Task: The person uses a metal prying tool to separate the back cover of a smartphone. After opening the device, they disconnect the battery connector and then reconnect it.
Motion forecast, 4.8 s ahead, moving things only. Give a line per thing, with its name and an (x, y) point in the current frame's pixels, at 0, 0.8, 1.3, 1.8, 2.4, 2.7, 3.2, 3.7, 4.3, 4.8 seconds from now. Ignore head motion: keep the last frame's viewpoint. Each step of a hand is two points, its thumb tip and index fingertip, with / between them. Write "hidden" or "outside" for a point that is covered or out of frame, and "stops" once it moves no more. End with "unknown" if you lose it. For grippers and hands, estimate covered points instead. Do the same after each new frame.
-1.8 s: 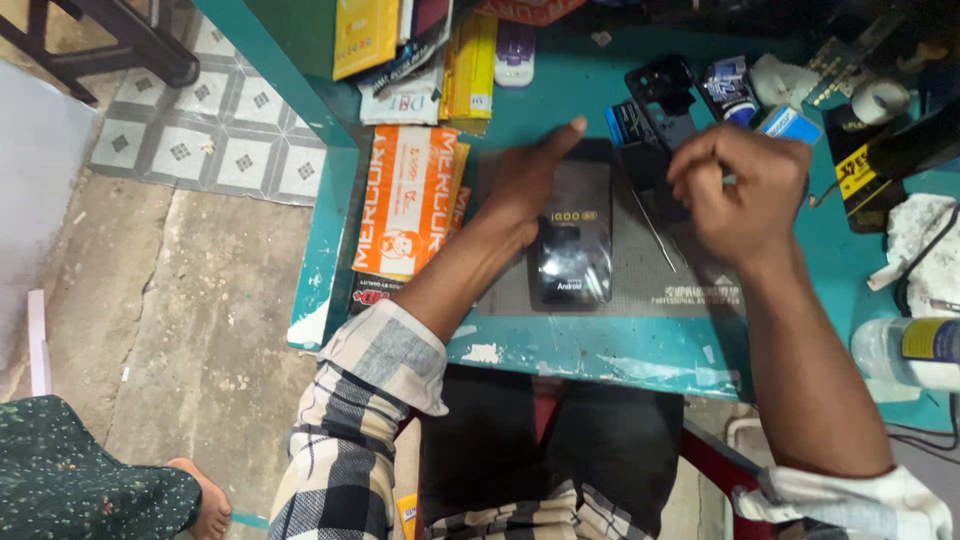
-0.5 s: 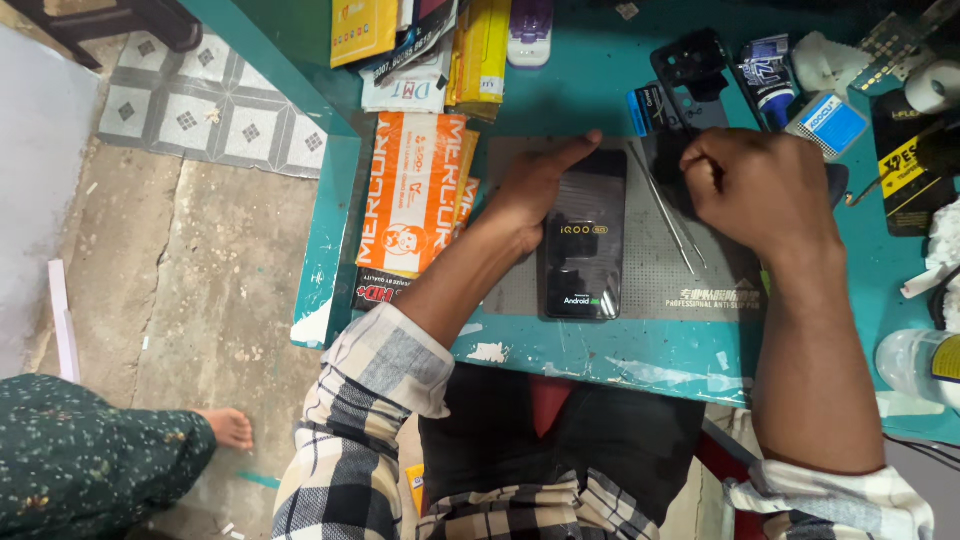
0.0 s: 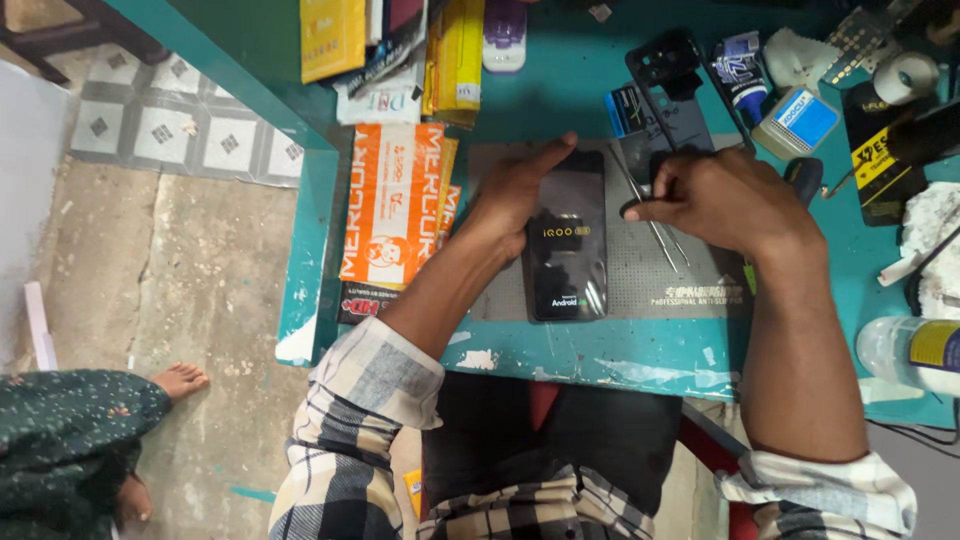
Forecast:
metal tweezers: (648, 207) (729, 89) (722, 91) (714, 94) (721, 93) (701, 102) (688, 106) (711, 99) (692, 136) (702, 129)
right hand: (631, 215)/(664, 199) (723, 66)/(750, 53) (709, 78)/(723, 74) (707, 76)/(711, 68) (715, 67)/(718, 69) (691, 79)/(692, 76) (687, 89)/(679, 86) (712, 94)/(712, 95) (683, 149)/(691, 136) (671, 151)/(684, 138)

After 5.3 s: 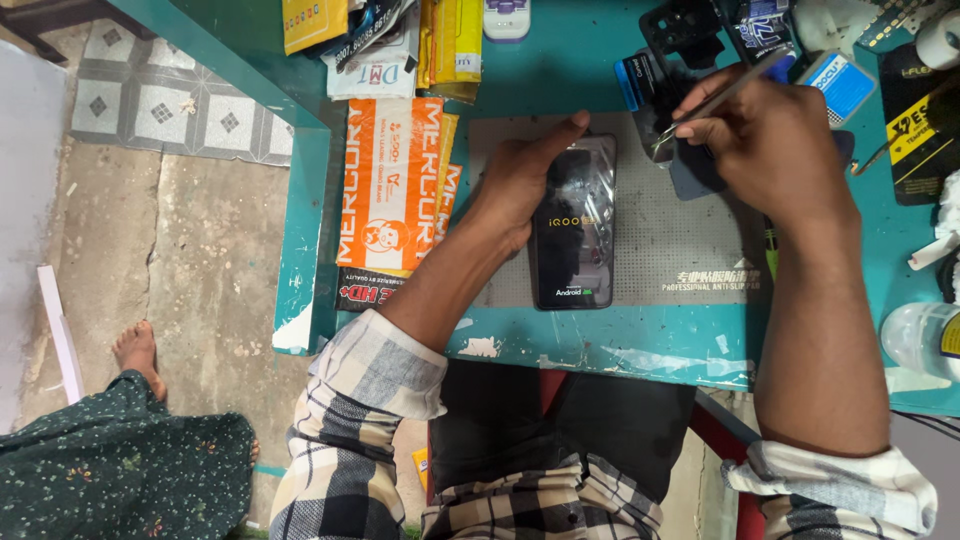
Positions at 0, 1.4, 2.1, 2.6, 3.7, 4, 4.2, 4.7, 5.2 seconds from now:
metal tweezers: (720, 99) (769, 65) (756, 67) (767, 63) (844, 43) (884, 41) (871, 46) (888, 48) (888, 47)
right hand: (687, 125)/(693, 117) (740, 76)/(754, 75) (741, 75)/(740, 69) (743, 79)/(755, 67) (818, 57)/(832, 40) (845, 49)/(872, 28) (854, 50)/(874, 30) (874, 46)/(893, 23) (879, 44)/(881, 31)

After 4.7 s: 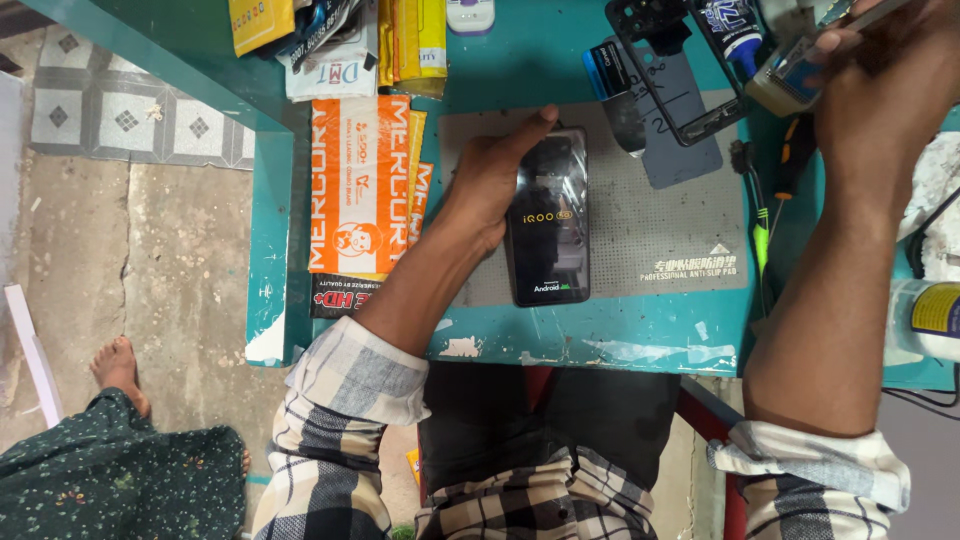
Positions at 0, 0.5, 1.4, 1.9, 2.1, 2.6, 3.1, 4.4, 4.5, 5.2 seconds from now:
metal tweezers: (852, 27) (852, 26) (859, 20) (858, 19) (854, 22) (841, 24) (840, 26) (730, 60) stops
right hand: (839, 26)/(856, 2) (844, 23)/(844, 11) (848, 15)/outside (848, 25)/(837, 11) (847, 24)/(836, 14) (844, 23)/(835, 8) (843, 28)/(829, 4) (725, 59)/(722, 65) (723, 63)/(716, 70) (723, 67)/(712, 71)

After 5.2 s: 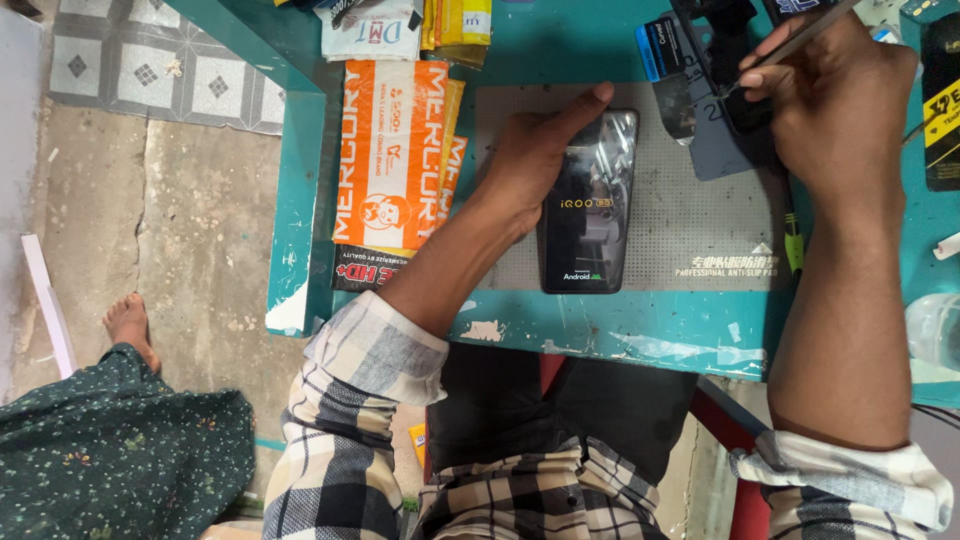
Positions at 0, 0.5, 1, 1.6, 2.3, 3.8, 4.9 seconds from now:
right hand: (780, 55)/(769, 58) (804, 50)/(791, 55) (811, 48)/(790, 53) (798, 52)/(786, 60) (794, 51)/(782, 57) (798, 66)/(776, 62) (800, 53)/(784, 62)

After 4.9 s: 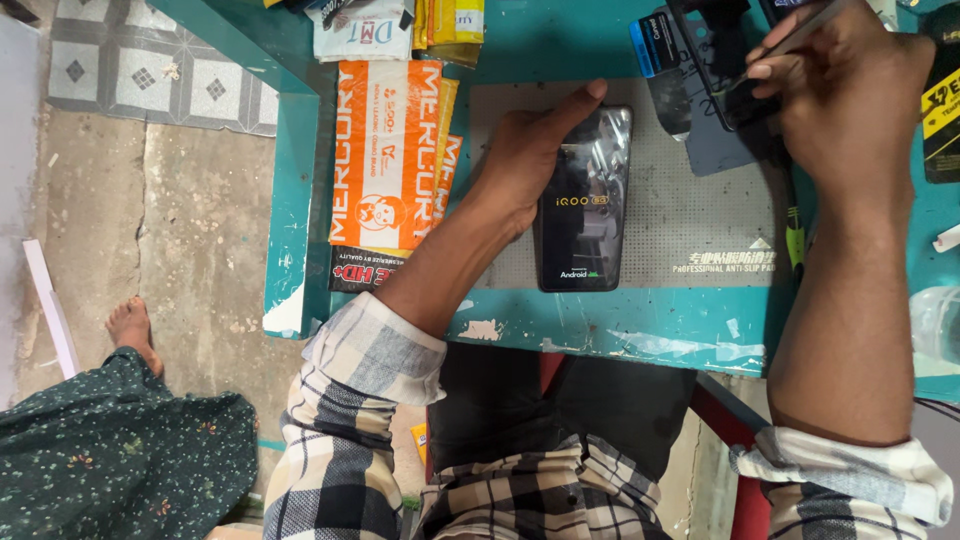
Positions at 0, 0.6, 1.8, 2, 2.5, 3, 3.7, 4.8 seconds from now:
right hand: (797, 46)/(781, 55) (788, 56)/(778, 72) (781, 55)/(779, 71) (783, 55)/(781, 72) (777, 52)/(776, 71) (808, 53)/(786, 55) (806, 47)/(793, 68) (783, 53)/(777, 66)

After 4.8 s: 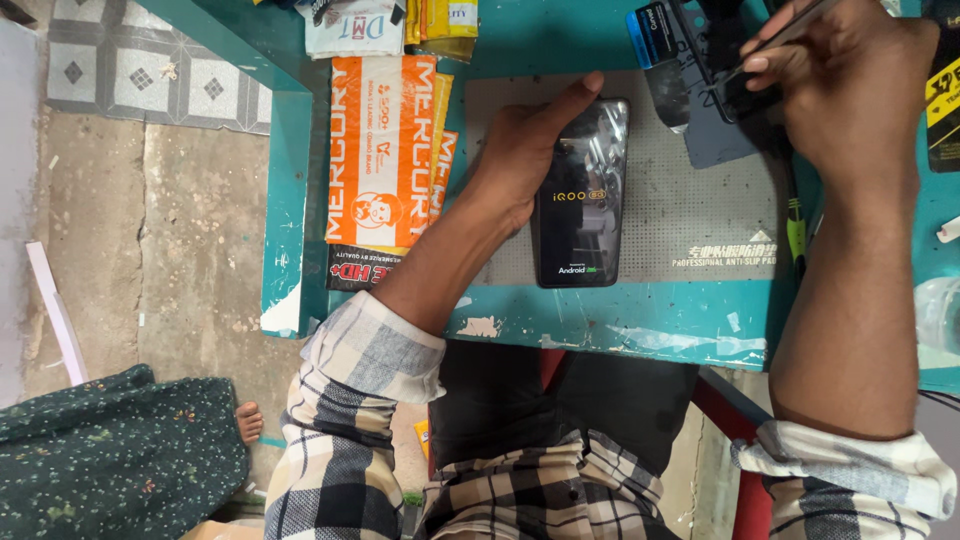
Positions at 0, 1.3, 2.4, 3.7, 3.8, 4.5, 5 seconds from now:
metal tweezers: (777, 40) (772, 44) (764, 50) (753, 53) (754, 51) (740, 45) (742, 52)
right hand: (784, 41)/(777, 55) (785, 39)/(777, 60) (773, 42)/(766, 67) (758, 49)/(758, 73) (757, 50)/(757, 72) (763, 53)/(738, 40) (749, 57)/(742, 49)

